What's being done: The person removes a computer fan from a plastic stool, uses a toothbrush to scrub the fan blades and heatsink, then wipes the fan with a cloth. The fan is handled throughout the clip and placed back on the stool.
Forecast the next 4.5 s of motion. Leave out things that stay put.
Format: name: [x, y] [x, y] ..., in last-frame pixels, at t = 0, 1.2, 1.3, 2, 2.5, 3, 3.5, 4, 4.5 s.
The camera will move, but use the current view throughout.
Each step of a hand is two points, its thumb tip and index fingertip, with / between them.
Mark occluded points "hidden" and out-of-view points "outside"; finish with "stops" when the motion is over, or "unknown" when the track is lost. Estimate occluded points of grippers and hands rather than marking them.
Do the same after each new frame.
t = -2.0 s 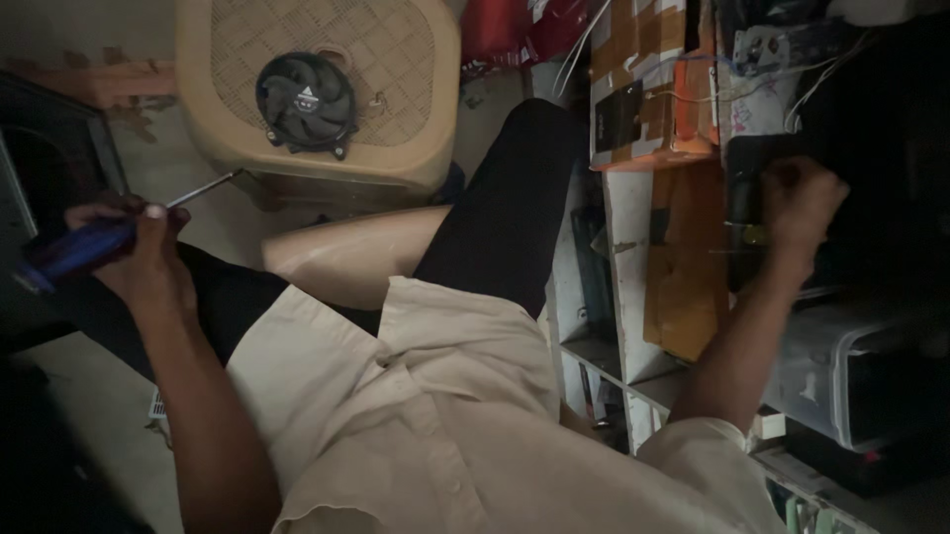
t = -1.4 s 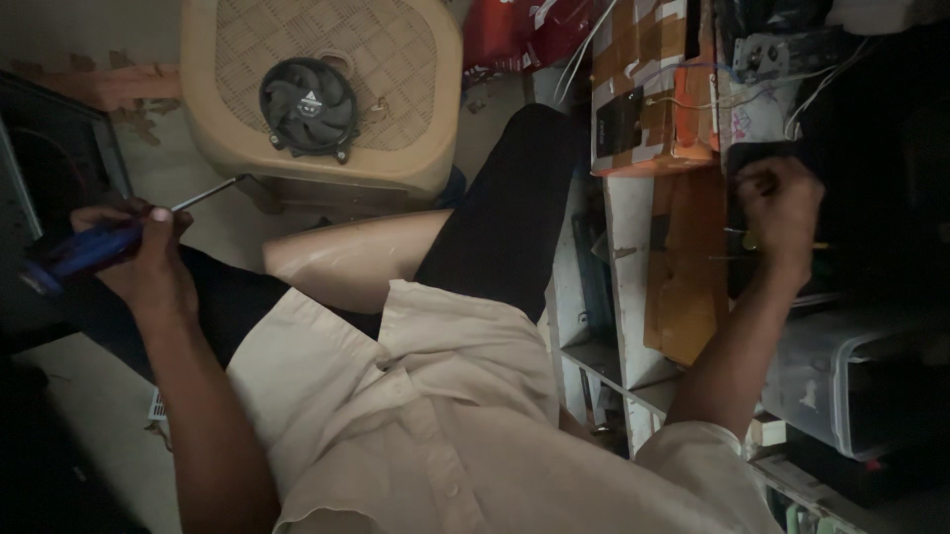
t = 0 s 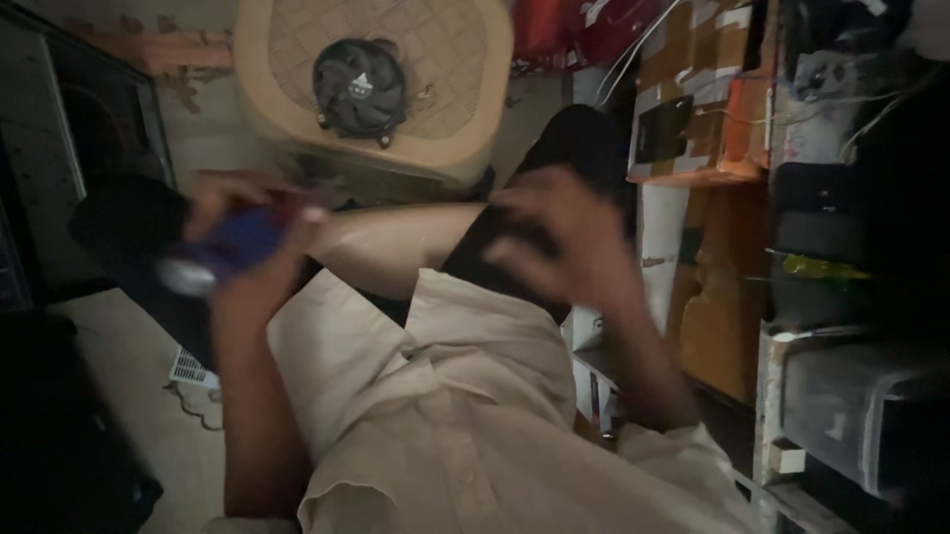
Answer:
blue and red handled screwdriver: [255, 237] [531, 171] [517, 163] [470, 111] [466, 109] [465, 117] [475, 102] [472, 87] [468, 83]
left hand: [315, 216]/[267, 210] [366, 158]/[392, 43] [354, 157]/[398, 47] [384, 137]/[386, 45] [386, 141]/[386, 48] [390, 145]/[386, 35] [592, 274]/[554, 132] [709, 144]/outside outside
right hand: [498, 255]/[509, 202] [541, 179]/[580, 146] [533, 173]/[571, 137] [477, 112]/[512, 81] [474, 112]/[506, 82] [462, 122]/[490, 90] [483, 107]/[514, 75] [474, 85]/[509, 47] [475, 82]/[517, 29]

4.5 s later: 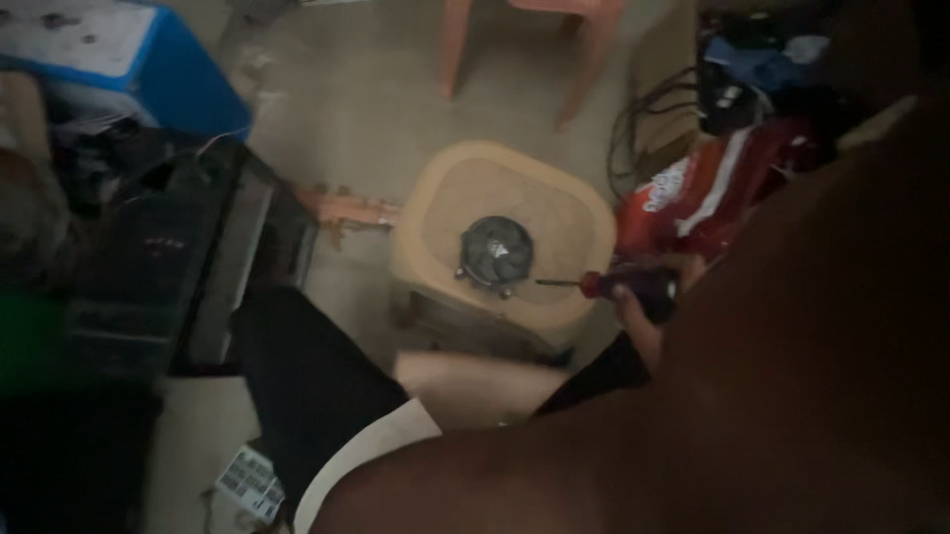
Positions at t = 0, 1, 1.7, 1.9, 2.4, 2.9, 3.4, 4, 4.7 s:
blue and red handled screwdriver: [609, 285] [599, 267] [583, 221] [571, 234] [576, 255] [571, 247] [568, 257] [623, 257] [606, 260]
round black computer fan: [496, 251] [496, 251] [496, 251] [496, 251] [496, 251] [496, 251] [520, 249] stops
left hand: [897, 252]/[789, 181] [901, 307]/[802, 233] [873, 349]/[830, 250] [843, 376]/[818, 270] [811, 454]/[808, 347] [565, 246]/[549, 181] [531, 282]/[512, 208] [520, 286]/[514, 213] [517, 286]/[512, 212]
right hand: [615, 285]/[653, 257] [603, 269]/[638, 250] [571, 206]/[596, 182] [570, 230]/[585, 197] [556, 239]/[595, 214] [557, 230]/[588, 202] [557, 251]/[578, 232] [632, 246]/[661, 234] [617, 247]/[646, 242]

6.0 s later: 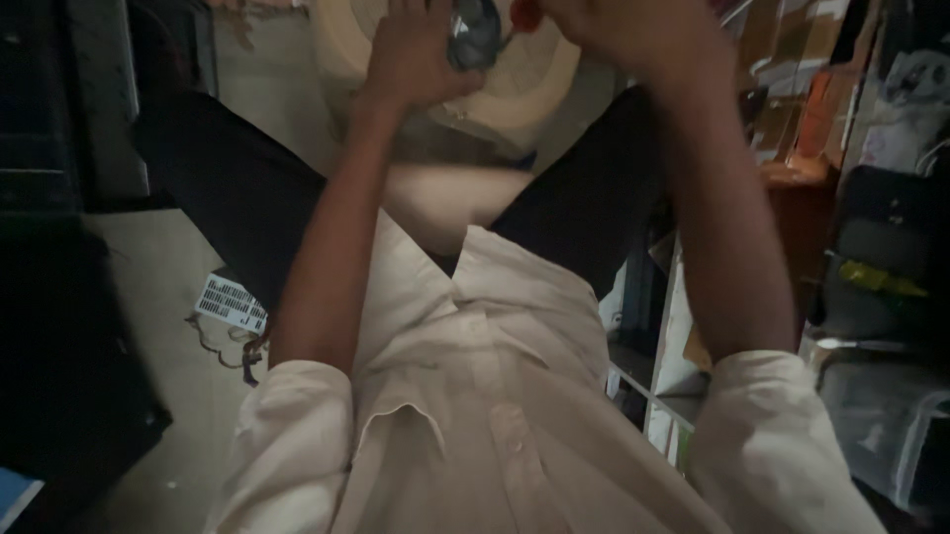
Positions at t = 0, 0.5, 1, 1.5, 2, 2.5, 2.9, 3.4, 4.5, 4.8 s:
blue and red handled screwdriver: hidden [527, 24] [530, 20] [533, 17] outside [543, 4] [530, 6] [538, 2] stops
left hand: [472, 79]/outside [470, 89]/outside [469, 91]/outside [485, 87]/outside [535, 33]/outside [537, 41]/outside [546, 43]/outside [534, 45]/outside [537, 43]/[532, 6] [558, 39]/[541, 1]

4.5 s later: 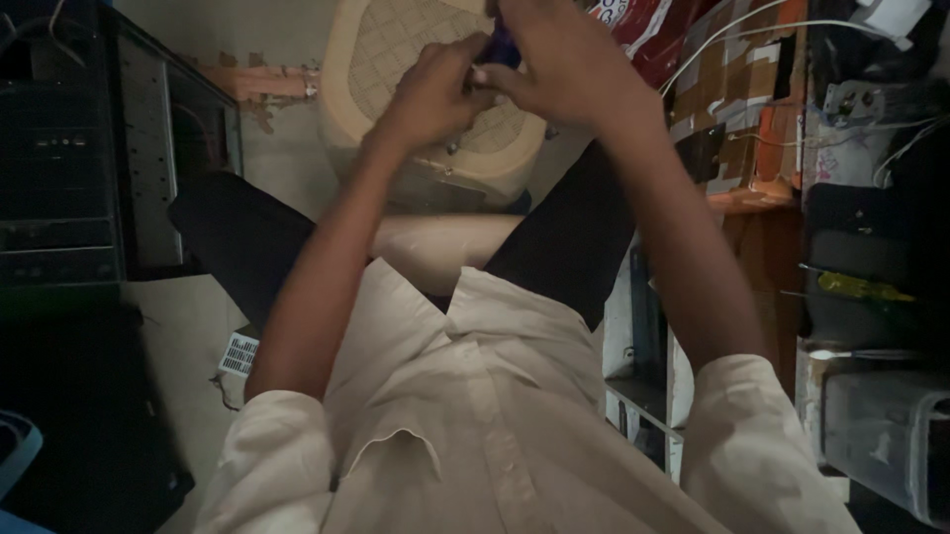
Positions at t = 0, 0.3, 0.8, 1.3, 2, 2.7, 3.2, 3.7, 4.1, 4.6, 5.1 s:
blue and red handled screwdriver: [494, 62] [495, 65] [498, 79] [500, 81] [486, 70] [462, 82] [297, 181] [302, 176] stops
left hand: [498, 96]/[491, 67] [515, 92]/[497, 63] [519, 102]/[507, 60] [509, 112]/[494, 64] [493, 104]/[492, 60] [475, 95]/[461, 56] [318, 177]/[310, 161] stops
right hand: [483, 71]/[499, 11] [483, 53]/[508, 21] [489, 73]/[518, 33] [486, 82]/[515, 38] [523, 97]/[528, 68] [480, 118]/[483, 106] [486, 119]/[488, 106] [507, 152]/[508, 144] [591, 184]/[585, 181] [885, 213]/[890, 217] [890, 231]/[897, 224]

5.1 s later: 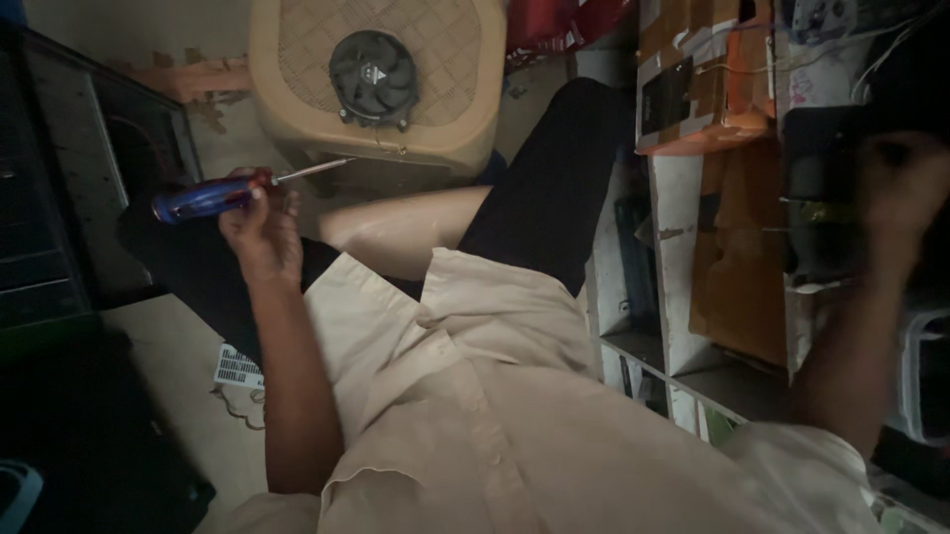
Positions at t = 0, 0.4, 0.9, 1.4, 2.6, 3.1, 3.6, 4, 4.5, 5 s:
blue and red handled screwdriver: [242, 188] [242, 189] [240, 191] [282, 194] [464, 44] [421, 69] [414, 56] stops
round black computer fan: [373, 74] [373, 74] [373, 74] [373, 74] [373, 74] [373, 74] [376, 81] [376, 82] [377, 62] [423, 44]
left hand: [263, 189]/[249, 173] [264, 190]/[249, 175] [264, 190]/[247, 175] [318, 199]/[302, 181] [366, 202]/[371, 197] stops
right hand: [874, 167]/[880, 159] [847, 181]/[851, 172] [867, 169]/[867, 159] [549, 193]/[545, 187] [486, 88]/[484, 84] [468, 106]/[475, 92] [391, 111]/[407, 28] [378, 128]/[380, 26] [371, 104]/[379, 17] [462, 19]/[445, 5]

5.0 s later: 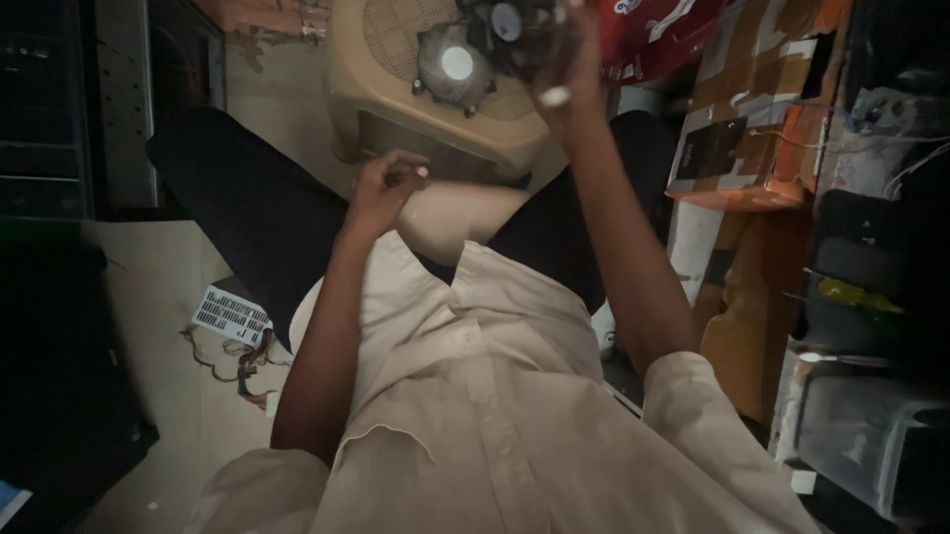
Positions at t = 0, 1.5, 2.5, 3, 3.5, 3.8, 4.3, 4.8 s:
round black computer fan: [520, 27] [374, 75] hidden hidden hidden outside stops
left hand: [425, 176]/[424, 163] [346, 95]/[349, 113] [408, 61]/[404, 79] [438, 77]/[432, 101] [436, 75]/[423, 98] [441, 74]/[429, 99] [433, 68]/[431, 98] [412, 107]/[419, 128]
right hand: [573, 12]/outside [517, 145]/[462, 170] [499, 99]/[495, 98] [477, 78]/[485, 93] [476, 75]/[483, 91] [481, 79]/[486, 89] [518, 100]/[519, 122] [780, 330]/[784, 311]

